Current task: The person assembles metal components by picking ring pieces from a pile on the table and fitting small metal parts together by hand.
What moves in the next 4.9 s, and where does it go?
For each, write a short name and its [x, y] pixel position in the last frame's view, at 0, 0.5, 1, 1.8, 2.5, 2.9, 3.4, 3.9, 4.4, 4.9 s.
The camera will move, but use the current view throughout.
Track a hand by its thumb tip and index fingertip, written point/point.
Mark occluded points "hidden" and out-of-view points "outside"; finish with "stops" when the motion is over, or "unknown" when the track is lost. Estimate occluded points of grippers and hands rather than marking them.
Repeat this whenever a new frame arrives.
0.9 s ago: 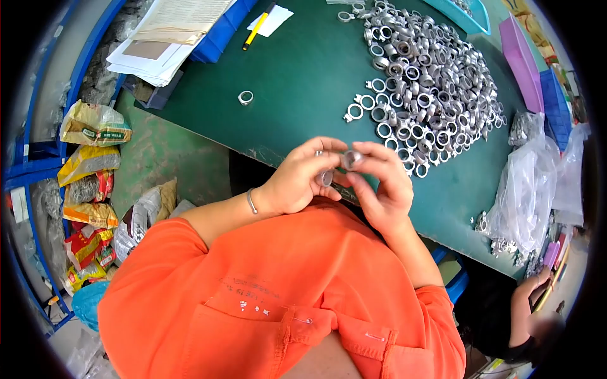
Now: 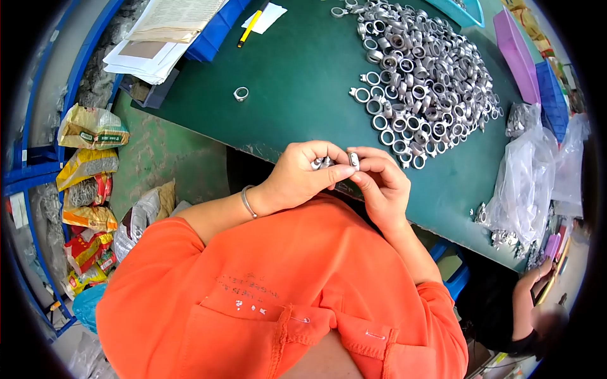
silver metal ring: [354, 161] [359, 171] [284, 198] hidden hidden hidden hidden hidden hidden hidden
small bunch of silver rings: [321, 164] [329, 173] [270, 200] hidden hidden hidden hidden hidden hidden hidden
silver metal ring: [387, 137] [387, 137] [387, 137] [367, 174] [369, 173] [356, 165] [337, 156] [336, 166] [331, 156] [327, 153]
silver metal ring: [399, 147] [399, 147] [399, 147] [399, 147] [399, 147] [399, 147] [369, 162] [372, 171] [350, 164] hidden
silver metal ring: [405, 156] [405, 156] [405, 156] [405, 156] [405, 156] [405, 156] [405, 156] [405, 156] [406, 157] [353, 161]
left hand: [347, 167]/[349, 167] [351, 177]/[351, 172] [285, 182]/[293, 188] [339, 203]/[337, 194] [356, 179]/[357, 171] [346, 152]/[365, 151] [358, 162]/[360, 166] [358, 176]/[362, 170] [348, 152]/[360, 157] [344, 148]/[352, 150]
right hand: [352, 172]/[355, 168] [364, 174]/[362, 159] [395, 160]/[395, 151] [364, 186]/[367, 179] [371, 180]/[379, 180] [375, 182]/[375, 182] [368, 176]/[374, 168] [372, 179]/[390, 173] [403, 164]/[409, 160] [361, 170]/[368, 159]

